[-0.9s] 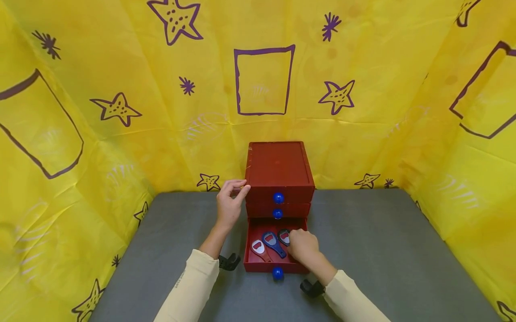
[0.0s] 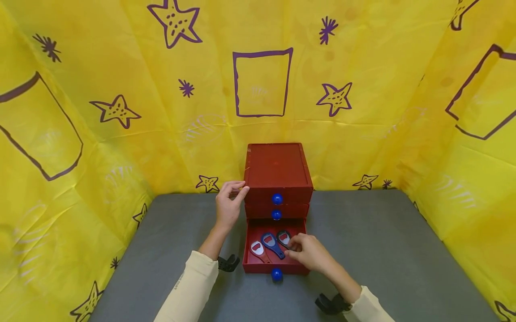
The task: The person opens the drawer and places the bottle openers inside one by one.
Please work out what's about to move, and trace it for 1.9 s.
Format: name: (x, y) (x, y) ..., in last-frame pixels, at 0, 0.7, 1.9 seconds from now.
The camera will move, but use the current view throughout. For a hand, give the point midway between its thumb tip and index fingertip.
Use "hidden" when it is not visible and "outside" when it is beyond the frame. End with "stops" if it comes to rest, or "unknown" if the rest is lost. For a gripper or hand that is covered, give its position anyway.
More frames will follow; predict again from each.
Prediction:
red drawer with blue knob: (276, 253) (276, 253) (275, 238)
right hand: (284, 254) (276, 290) (270, 256)

